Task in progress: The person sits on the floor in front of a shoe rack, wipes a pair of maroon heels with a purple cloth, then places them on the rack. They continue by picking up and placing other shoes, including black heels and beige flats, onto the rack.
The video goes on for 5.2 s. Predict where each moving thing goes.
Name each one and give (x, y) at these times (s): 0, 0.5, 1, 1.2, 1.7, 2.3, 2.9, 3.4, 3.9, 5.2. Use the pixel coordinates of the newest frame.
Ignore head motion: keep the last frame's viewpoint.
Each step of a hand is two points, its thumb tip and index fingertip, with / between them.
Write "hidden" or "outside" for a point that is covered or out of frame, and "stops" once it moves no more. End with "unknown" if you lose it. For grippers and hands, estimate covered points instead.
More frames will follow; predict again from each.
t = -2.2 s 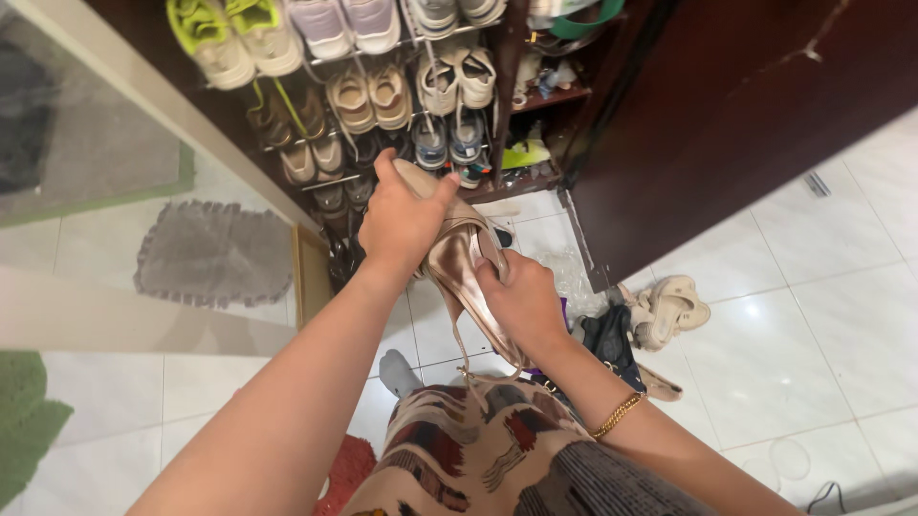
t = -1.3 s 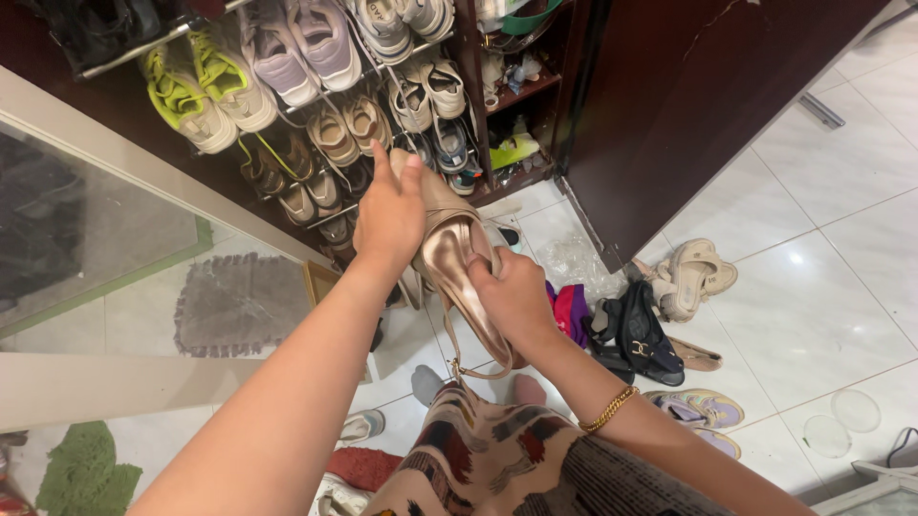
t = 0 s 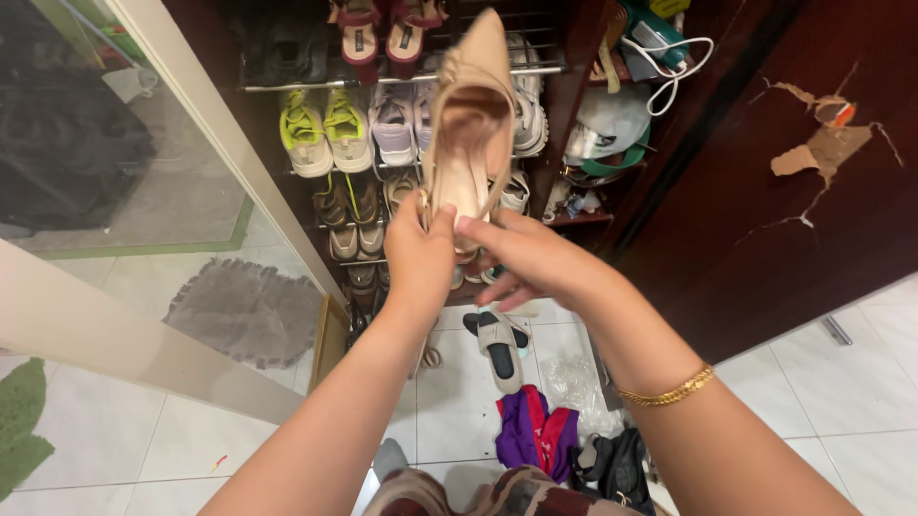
beige pointed slingback heel: (468, 136) outside outside outside outside outside hidden hidden hidden hidden
left hand: (449, 203)/(435, 187) (348, 8)/(368, 25) outside outside outside outside (409, 149)/(419, 155) (547, 418)/(542, 424) outside outside
right hand: (470, 218)/(478, 229) (381, 35)/(394, 57) outside outside outside outside (492, 121)/(473, 137) outside outside outside

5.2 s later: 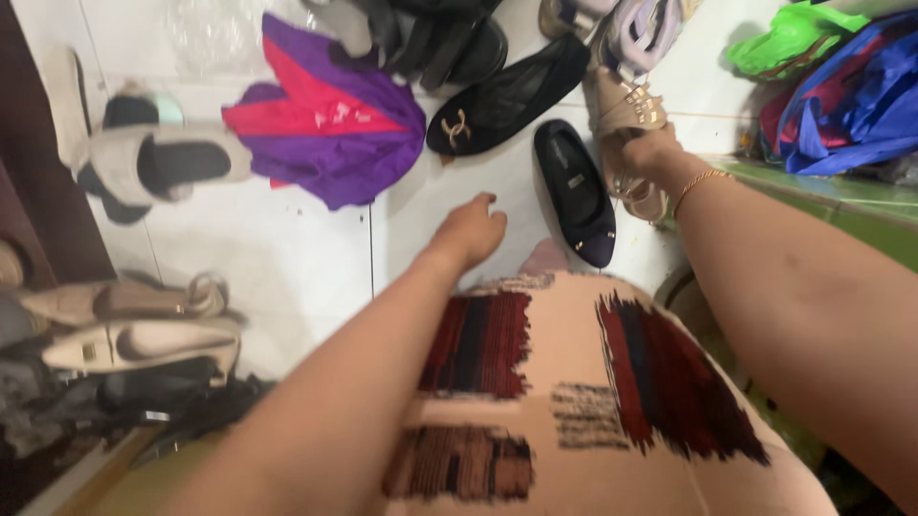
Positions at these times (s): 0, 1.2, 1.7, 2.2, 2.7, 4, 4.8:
beige pointed slingback heel: (628, 132) (355, 162) outside hidden hidden hidden hidden
left hand: (503, 212)/(493, 192) (264, 395)/(184, 257) unknown
right hand: (621, 141)/(623, 134) (435, 253)/(403, 237) unknown

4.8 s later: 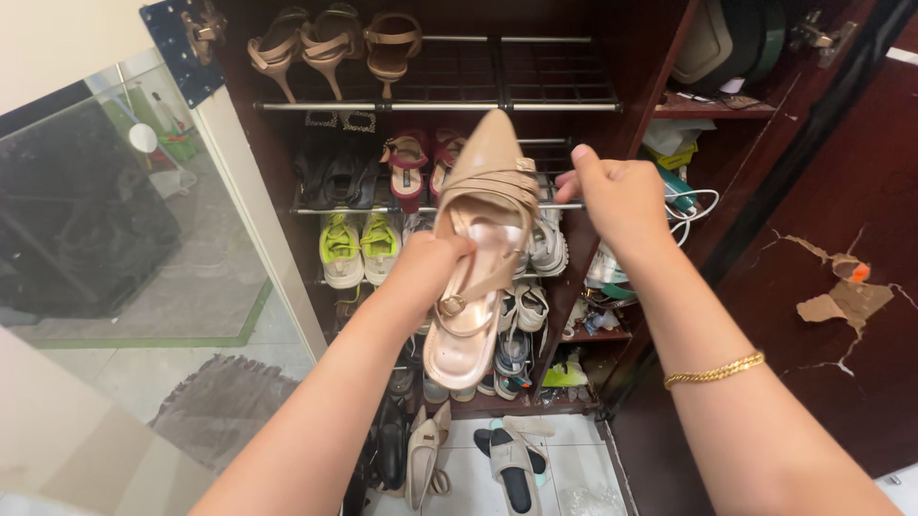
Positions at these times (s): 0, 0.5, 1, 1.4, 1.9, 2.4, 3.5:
beige pointed slingback heel: (480, 247) (453, 215) (519, 189) (557, 200) (510, 147) (514, 131) (538, 121)
left hand: (469, 242)/(474, 254) (446, 220)/(449, 224) (452, 183)/(458, 184) (463, 203)/(481, 218) (458, 208)/(496, 238) (446, 193)/(483, 213) (458, 179)/(500, 196)
right hand: (578, 150)/(567, 175) (498, 222)/(510, 216) (531, 215)/(503, 221) (546, 208)/(518, 210) (500, 218)/(497, 176) (520, 220)/(528, 164) (583, 127)/(569, 144)

